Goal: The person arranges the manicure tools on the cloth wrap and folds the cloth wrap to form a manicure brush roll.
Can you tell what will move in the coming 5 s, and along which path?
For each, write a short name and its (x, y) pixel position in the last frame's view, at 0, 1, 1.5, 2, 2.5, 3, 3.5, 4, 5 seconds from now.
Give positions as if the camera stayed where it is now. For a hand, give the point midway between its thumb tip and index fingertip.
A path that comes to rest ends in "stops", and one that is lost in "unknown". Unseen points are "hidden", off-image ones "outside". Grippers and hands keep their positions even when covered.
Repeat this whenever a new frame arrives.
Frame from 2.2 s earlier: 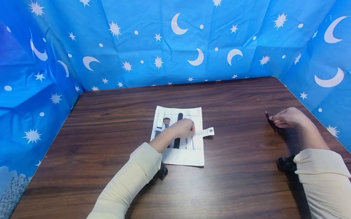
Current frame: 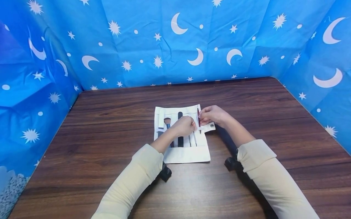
thin red nail brush: (199, 120) (200, 122) (200, 124) (201, 130) (202, 133) (194, 112) stops
white cloth tool wrap: (181, 134) (181, 134) (181, 134) (181, 134) (182, 133) (181, 134) (181, 134) (184, 135) (195, 129)
left hand: (197, 129) (197, 129) (197, 129) (197, 129) (197, 129) (187, 117) (159, 107) (157, 112) (163, 152)
right hand: (202, 117) (201, 116) (201, 118) (201, 123) (203, 126) (213, 130) (214, 158) (220, 150) (220, 105)

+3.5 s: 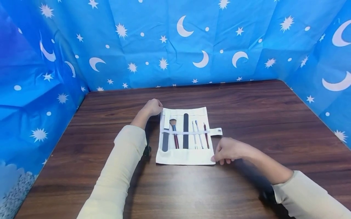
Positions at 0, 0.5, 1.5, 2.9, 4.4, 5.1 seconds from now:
white cloth tool wrap: (185, 136) (189, 137) (199, 131) (199, 130) (199, 123) (198, 123)
left hand: (164, 108) (162, 114) (168, 154) (173, 152) (172, 124) (172, 125)
right hand: (219, 160) (225, 153) (225, 107) (234, 146) (227, 123) (226, 127)

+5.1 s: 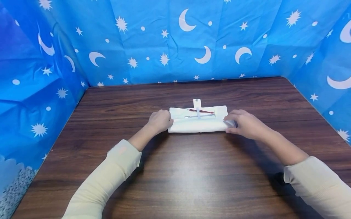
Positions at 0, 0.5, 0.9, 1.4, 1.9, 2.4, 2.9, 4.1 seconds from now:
left hand: (172, 123) (178, 125) (177, 127) (178, 119) (177, 117) (179, 114) (197, 116) (199, 119)
right hand: (228, 125) (229, 127) (229, 125) (229, 116) (226, 113) (225, 112) (225, 117) (202, 112)

